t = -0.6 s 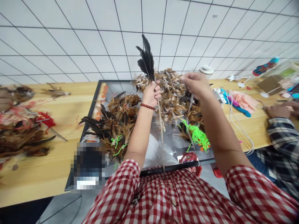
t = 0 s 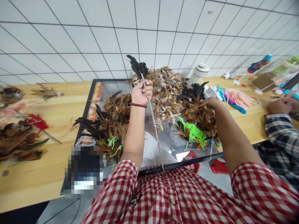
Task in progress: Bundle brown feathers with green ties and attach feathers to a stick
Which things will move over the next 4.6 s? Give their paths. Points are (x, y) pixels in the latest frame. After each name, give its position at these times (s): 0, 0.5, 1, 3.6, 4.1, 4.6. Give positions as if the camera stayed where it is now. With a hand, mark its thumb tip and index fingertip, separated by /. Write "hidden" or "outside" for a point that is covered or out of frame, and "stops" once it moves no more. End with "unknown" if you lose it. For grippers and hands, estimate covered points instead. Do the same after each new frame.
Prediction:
black feather bundle: (198, 92) (202, 86) (185, 51) (149, 65) stops
left hand: (144, 79)/(145, 81) (146, 80)/(146, 79) (147, 76)/(152, 77) (155, 81)/(152, 83) (154, 78)/(152, 82) (154, 77)/(152, 82)
right hand: (200, 100)/(203, 103) (202, 97)/(210, 97) (174, 78)/(185, 78) (198, 106)/(202, 105) (198, 103)/(201, 104) (192, 103)/(196, 103)

